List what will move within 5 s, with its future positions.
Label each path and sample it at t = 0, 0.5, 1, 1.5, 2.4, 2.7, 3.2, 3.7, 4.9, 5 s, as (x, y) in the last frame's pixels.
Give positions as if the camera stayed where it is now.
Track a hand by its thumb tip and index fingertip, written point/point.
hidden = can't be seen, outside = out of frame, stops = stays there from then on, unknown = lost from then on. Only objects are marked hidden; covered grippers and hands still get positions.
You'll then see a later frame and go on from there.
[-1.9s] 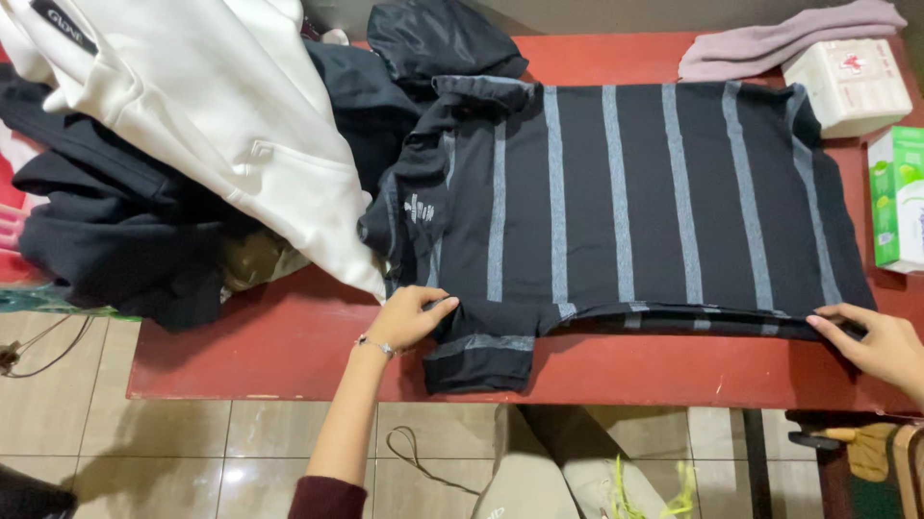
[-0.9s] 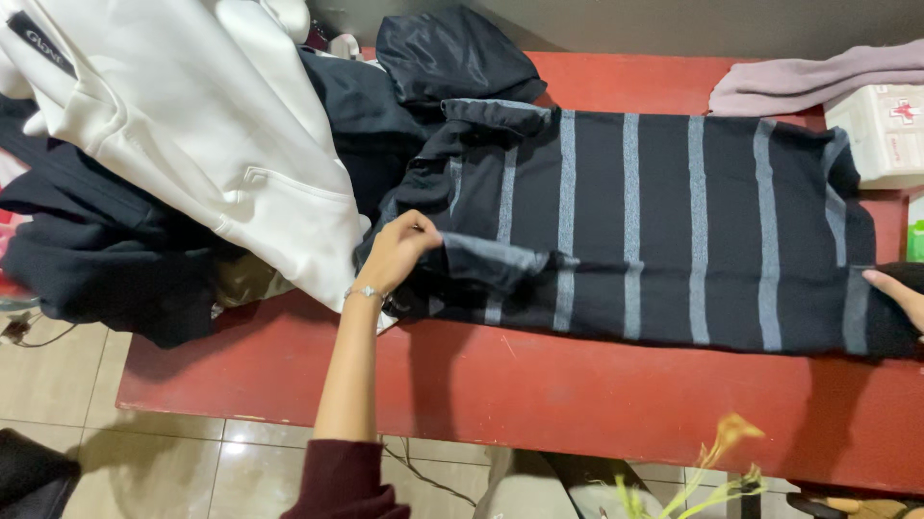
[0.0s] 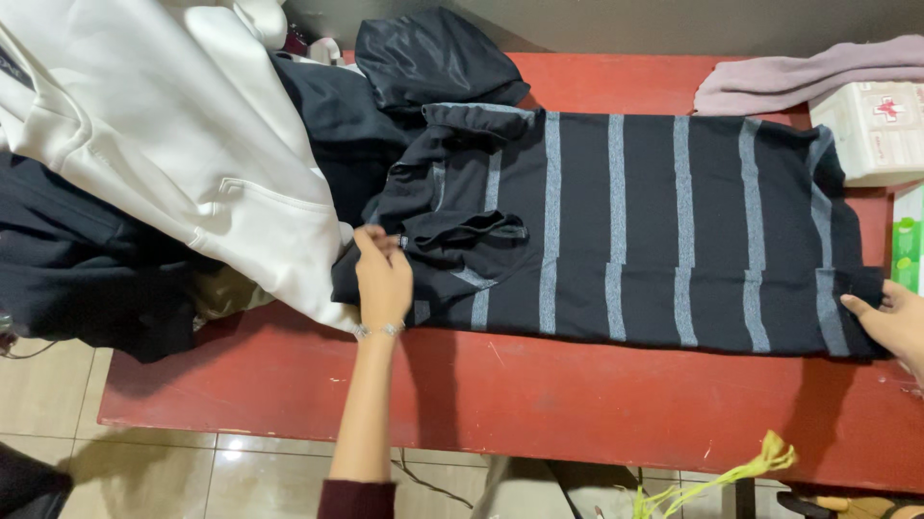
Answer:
black polo shirt with grey stripes: (614, 234) (617, 230) (614, 229) (608, 229) (612, 233) (616, 230) (608, 244) (603, 248) (620, 253) (621, 254)
left hand: (393, 244)/(383, 228) (398, 256)/(391, 244) (392, 254)/(380, 241) (430, 258)/(419, 237) (571, 301)/(569, 263) (563, 310)/(562, 270) (389, 308)/(382, 286) (375, 299)/(367, 284) (485, 303)/(467, 262) (486, 303)/(467, 262)
right hand: (836, 284)/(844, 280) (862, 278)/(872, 283) (855, 289)/(869, 292) (801, 279)/(845, 258) (695, 292)/(727, 259) (596, 305)/(608, 264) (688, 310)/(715, 273) (688, 312)/(714, 274) (792, 325)/(824, 298) (803, 335)/(836, 311)

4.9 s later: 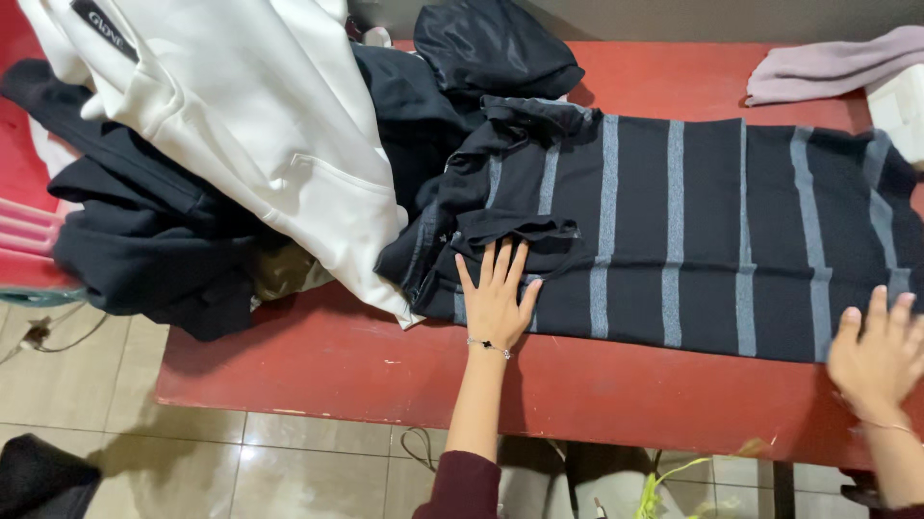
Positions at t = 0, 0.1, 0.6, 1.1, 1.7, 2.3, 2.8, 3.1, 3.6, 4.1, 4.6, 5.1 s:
black polo shirt with grey stripes: (671, 235) (671, 237) (674, 235) (670, 233) (665, 237) (660, 243) (647, 236) (648, 239) (662, 245) (667, 253) stops
left hand: (538, 281)/(522, 239) (539, 281)/(521, 240) (618, 311)/(629, 282) (629, 307)/(634, 268) (609, 324)/(613, 279) (471, 303)/(471, 283) (455, 306)/(444, 285) (452, 307)/(439, 288) (454, 320)/(445, 303) (448, 326)/(440, 313) (443, 326)/(434, 305) (443, 324)/(431, 304)
right hand: (841, 310)/(873, 284) (851, 320)/(884, 297) (687, 310)/(702, 273) (850, 303)/(893, 277) (769, 312)/(796, 277) (701, 273)/(705, 255) (501, 248)/(485, 215) (586, 224)/(565, 204) (634, 262)/(629, 270) (622, 270)/(628, 288) (607, 245)/(622, 236) (643, 245)/(652, 239)

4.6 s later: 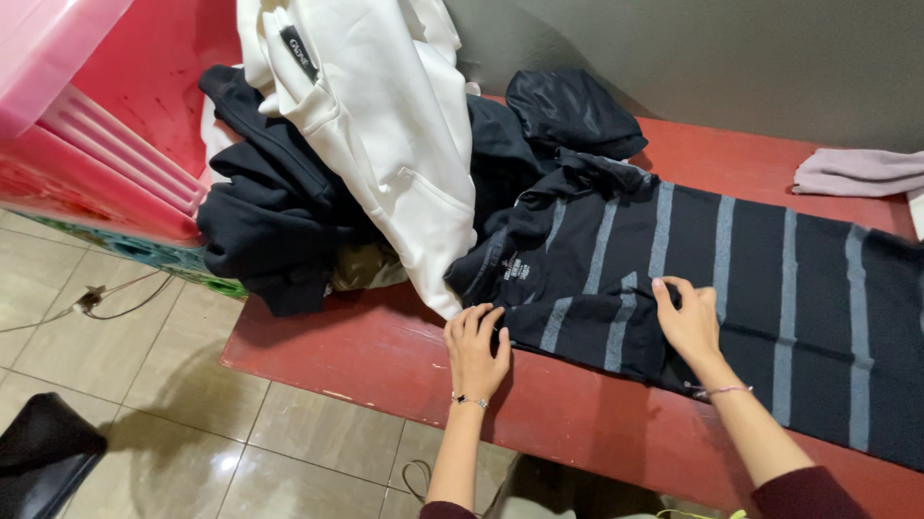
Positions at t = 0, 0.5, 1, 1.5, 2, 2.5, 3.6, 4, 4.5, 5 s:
left hand: (503, 330)/(498, 310) (503, 328)/(496, 309) (500, 327)/(496, 305) (593, 334)/(601, 296) (630, 344)/(630, 301) (628, 353)/(627, 307) (597, 254)/(584, 225) stops
right hand: (655, 286)/(668, 281) (687, 292)/(694, 289) (649, 329)/(669, 328) (653, 333)/(665, 308) (822, 384)/(857, 358) (821, 400)/(856, 373) (867, 304)/(891, 272) (873, 298)/(888, 277) (871, 297)/(887, 277) (877, 265)/(885, 253)

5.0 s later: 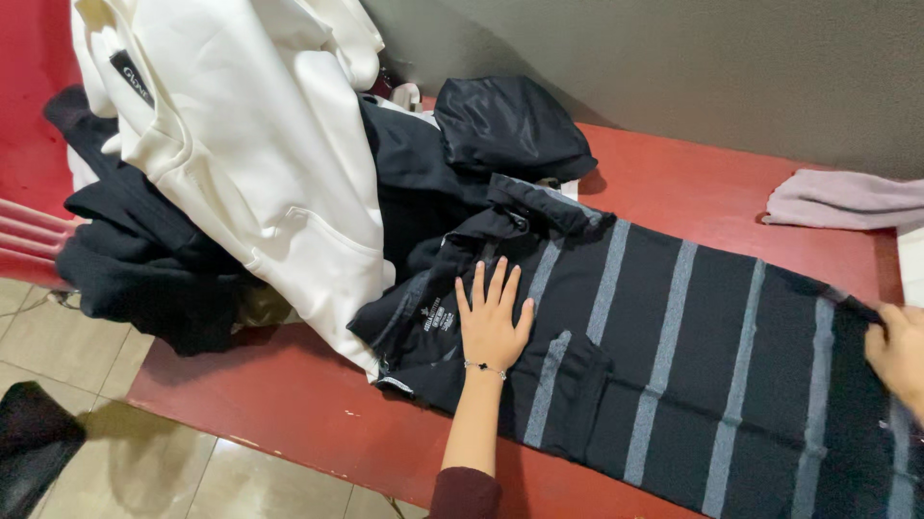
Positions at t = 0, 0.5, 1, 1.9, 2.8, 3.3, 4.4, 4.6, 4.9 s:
black polo shirt with grey stripes: (661, 360) (661, 360) (664, 359) (661, 360) (655, 365) (656, 357) (651, 411) stops
left hand: (529, 302)/(515, 268) (529, 301)/(516, 268) (529, 301)/(515, 269) (527, 301)/(514, 269) (579, 297)/(577, 259) (553, 263)/(565, 224) (480, 357)/(497, 333) (481, 371)/(486, 339) (616, 349)/(603, 321)
right hand: (867, 315)/(878, 301) (862, 316)/(878, 299) (803, 316)/(833, 282) (687, 334)/(697, 291) (747, 325)/(782, 290) (828, 313)/(847, 287) (892, 490)/(893, 461) (884, 499)/(881, 466) (825, 428)/(841, 409)

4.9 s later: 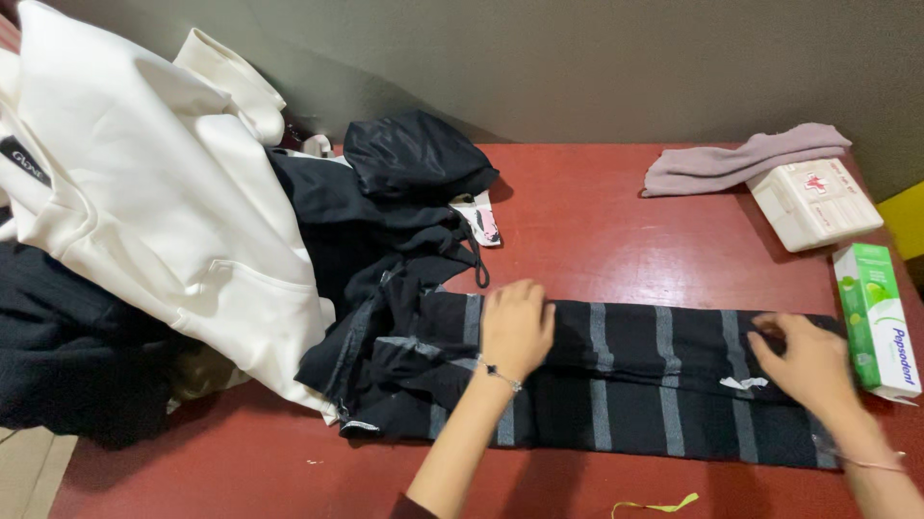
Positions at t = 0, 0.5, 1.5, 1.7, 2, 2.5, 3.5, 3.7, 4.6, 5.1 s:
black polo shirt with grey stripes: (599, 375) (597, 369) (601, 369) (601, 370) (602, 373) (602, 373) (580, 370) (572, 377) (568, 399) (587, 380)
left hand: (554, 318)/(538, 298) (569, 330)/(556, 295) (382, 269)/(375, 250) (386, 260)/(383, 258) (366, 254)/(350, 230) (451, 318)/(428, 280) (411, 295)/(388, 294) (403, 293)/(381, 294) (374, 350)/(372, 320) (392, 303)/(397, 290)
right hand: (741, 346)/(749, 326) (737, 332)/(764, 298) (744, 332)/(771, 301) (745, 335)/(773, 302) (748, 335)/(776, 304) (648, 321)/(662, 284) (501, 340)/(506, 323) (455, 402)/(452, 368) (436, 388)/(436, 375) (547, 314)/(544, 322)

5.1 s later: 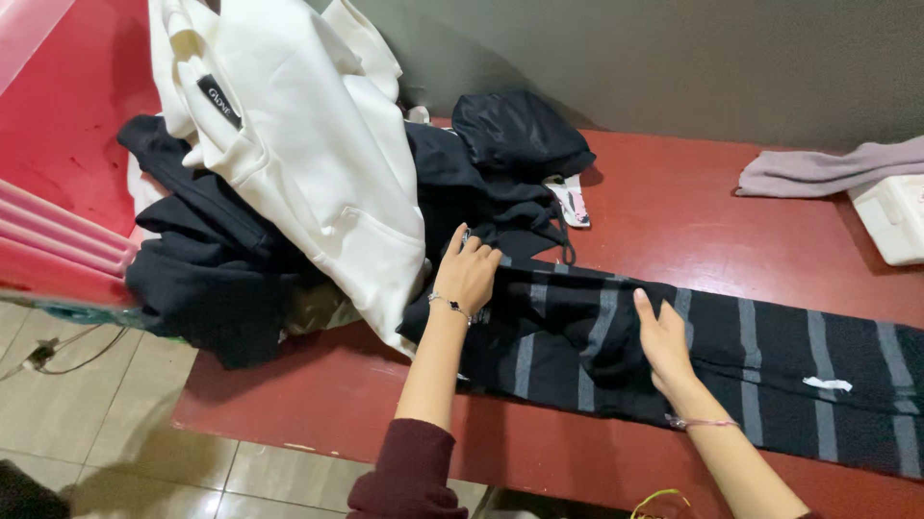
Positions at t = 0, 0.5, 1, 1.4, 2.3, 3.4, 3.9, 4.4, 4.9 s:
black polo shirt with grey stripes: (674, 363) (683, 359) (681, 354) (681, 360) (682, 360) (671, 365) (651, 331) (655, 292) (647, 276)
left hand: (487, 269)/(492, 257) (514, 253)/(518, 224) (609, 332)/(604, 289) (608, 332)/(603, 289) (610, 332)/(606, 290) (594, 346)/(583, 300) (578, 334)/(556, 292) (583, 304)/(557, 267) (586, 295)/(556, 262)
right hand: (638, 298)/(630, 306) (652, 297)/(661, 302) (674, 334)/(688, 301) (803, 343)/(848, 327) (839, 340)/(875, 318) (748, 360)/(797, 353) (686, 309)/(733, 279) (684, 274)/(720, 236) (662, 262)/(702, 239)

